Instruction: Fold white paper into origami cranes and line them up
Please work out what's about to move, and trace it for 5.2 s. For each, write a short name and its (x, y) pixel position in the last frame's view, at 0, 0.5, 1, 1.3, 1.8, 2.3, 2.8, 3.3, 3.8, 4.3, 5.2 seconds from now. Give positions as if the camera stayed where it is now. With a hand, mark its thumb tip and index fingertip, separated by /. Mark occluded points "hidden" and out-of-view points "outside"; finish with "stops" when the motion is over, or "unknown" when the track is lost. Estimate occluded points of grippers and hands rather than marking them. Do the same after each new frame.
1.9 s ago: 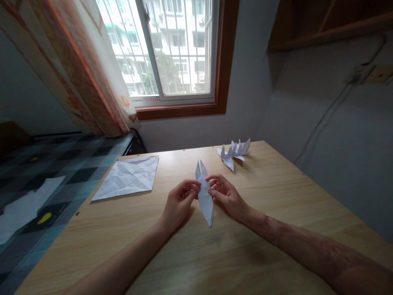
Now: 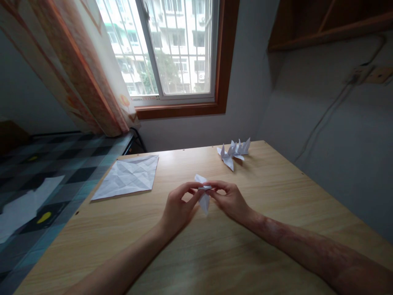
white origami crane: (204, 192) (205, 184) (204, 178) (204, 180) (206, 183) (206, 183) (206, 183) (210, 182) (209, 189) (209, 191) (204, 188)
left hand: (202, 191)/(204, 188) (200, 193)/(202, 189) (200, 186)/(198, 180) (199, 186)/(198, 184) (200, 188)/(201, 181) (199, 187)/(200, 181) (204, 191)/(198, 188) (203, 190)/(202, 187) (203, 191)/(204, 189) (203, 193)/(202, 193) (204, 192)/(205, 197)
right hand: (205, 191)/(203, 186) (209, 190)/(203, 187) (206, 195)/(199, 189) (213, 186)/(211, 174) (215, 177)/(215, 172) (214, 179)/(215, 174) (211, 182)/(213, 179) (205, 190)/(205, 188) (203, 196)/(208, 192) (205, 197)/(214, 195) (207, 194)/(213, 195)

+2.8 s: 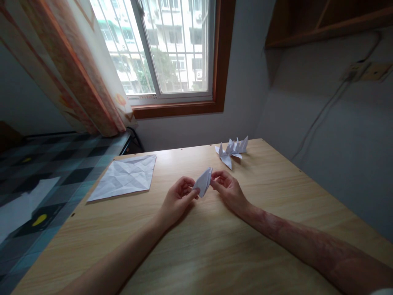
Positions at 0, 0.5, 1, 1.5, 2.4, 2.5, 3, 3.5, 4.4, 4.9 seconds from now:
white origami crane: (204, 182) (208, 181) (207, 188) (207, 190) (201, 187) (200, 187) (200, 194) stops
left hand: (201, 190)/(196, 187) (201, 190)/(200, 187) (201, 190)/(201, 188) (201, 192)/(200, 192) (202, 191)/(203, 196) (202, 192)/(203, 195) (202, 193)/(203, 199) (197, 187)/(202, 196) (199, 191)/(198, 186) (199, 193)/(199, 190)
right hand: (209, 181)/(211, 178) (202, 189)/(203, 187) (200, 195)/(206, 191) (203, 196)/(211, 194) (204, 194)/(210, 194) (204, 195)/(210, 195) (208, 189)/(204, 182) (206, 190)/(202, 186) (205, 188)/(206, 188) (206, 188)/(206, 188)

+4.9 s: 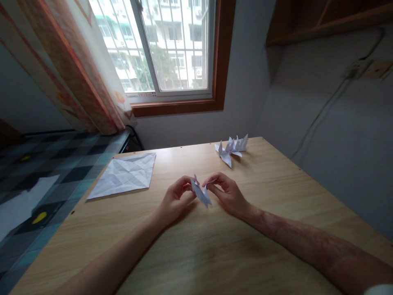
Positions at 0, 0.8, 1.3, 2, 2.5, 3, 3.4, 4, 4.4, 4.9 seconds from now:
white origami crane: (201, 192) (201, 187) (202, 186) (201, 180) (201, 181) (201, 180) (202, 184) (203, 190) stops
left hand: (199, 191)/(198, 188) (197, 187)/(192, 184) (201, 190)/(199, 190) (193, 184)/(194, 181) (191, 186)/(194, 184) (190, 184)/(192, 183) (191, 187)/(191, 187) (202, 202)/(203, 189) stops
right hand: (206, 185)/(206, 185) (204, 189)/(207, 186) (205, 187)/(208, 186) (207, 182)/(206, 182) (210, 181)/(206, 179) (209, 180)/(208, 181) (205, 195)/(204, 184) (205, 200)/(205, 194) stops

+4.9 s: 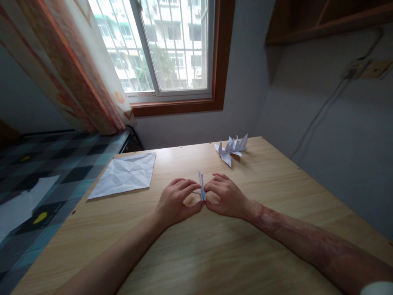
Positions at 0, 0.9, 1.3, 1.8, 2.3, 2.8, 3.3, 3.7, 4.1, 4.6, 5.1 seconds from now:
white origami crane: (203, 191) (201, 187) (201, 186) (206, 180) (204, 180) (207, 178) (206, 178) (204, 175) (201, 172) (205, 170) (208, 166)
left hand: (202, 199)/(203, 190) (202, 198)/(198, 187) (199, 195)/(197, 185) (194, 188)/(194, 176) (191, 185)/(191, 180) (196, 192)/(197, 184) (195, 188)/(194, 185) (193, 180)/(190, 181) (192, 174)/(188, 169) (202, 177)/(202, 174) (201, 166)/(202, 167)
right hand: (207, 199)/(204, 196) (205, 200)/(203, 192) (205, 198)/(206, 189) (208, 186)/(213, 181) (215, 176)/(216, 180) (210, 178)/(211, 180) (206, 183)/(211, 181) (216, 174)/(217, 167) (215, 172)/(218, 168) (218, 176)/(212, 167) (215, 180)/(210, 175)

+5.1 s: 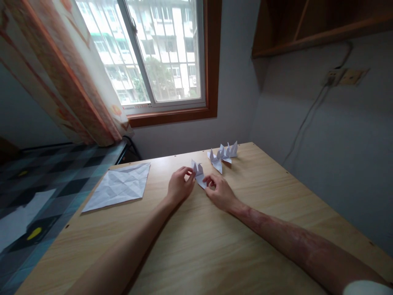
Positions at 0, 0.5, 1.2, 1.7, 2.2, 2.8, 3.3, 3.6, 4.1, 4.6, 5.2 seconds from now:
white origami crane: (199, 175) (201, 161) stops
creased white paper sheet: (120, 185) (120, 185) (120, 185) (118, 186) (156, 200) (186, 206) (191, 199) (190, 198) (192, 202) (191, 201) (196, 205)
left hand: (194, 175)/(195, 175) (197, 162)/(198, 163) (194, 162)/(195, 158) (151, 192)/(147, 177) (173, 216)/(171, 196) (187, 252)/(197, 221) (174, 208)/(177, 211) (174, 207)/(168, 186) (182, 217)/(183, 202) (176, 213)/(181, 207) (184, 223)/(190, 201)
right hand: (208, 188)/(203, 184) (206, 190)/(204, 192) (206, 190)/(204, 193) (206, 192)/(204, 195) (200, 212)/(189, 189) (217, 208)/(202, 205) (215, 199)/(217, 202) (217, 197)/(212, 178) (211, 215)/(203, 196) (216, 192)/(214, 197) (214, 195)/(212, 190)

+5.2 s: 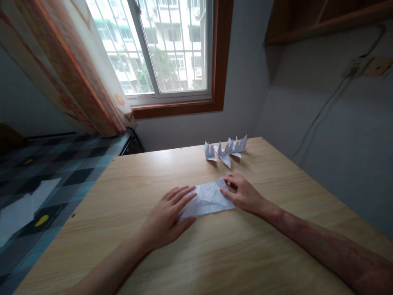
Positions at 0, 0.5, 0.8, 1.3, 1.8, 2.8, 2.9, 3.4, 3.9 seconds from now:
creased white paper sheet: (205, 199) (201, 201) (203, 200) (200, 202) (195, 200) (190, 197) stops
left hand: (191, 217)/(197, 194) (196, 227)/(206, 203) (196, 229)/(206, 204) (197, 237)/(206, 204) (199, 236)/(206, 201) (195, 216)/(196, 195) (195, 218)/(197, 195) (196, 216)/(196, 202) (184, 207)/(194, 206)
right hand: (222, 189)/(219, 184) (220, 203)/(207, 189) (223, 193)/(217, 178) (218, 212)/(212, 209) (214, 229)/(201, 196) (205, 206)/(194, 195) (205, 209)/(193, 198) (214, 207)/(198, 211) (208, 201)/(197, 191)

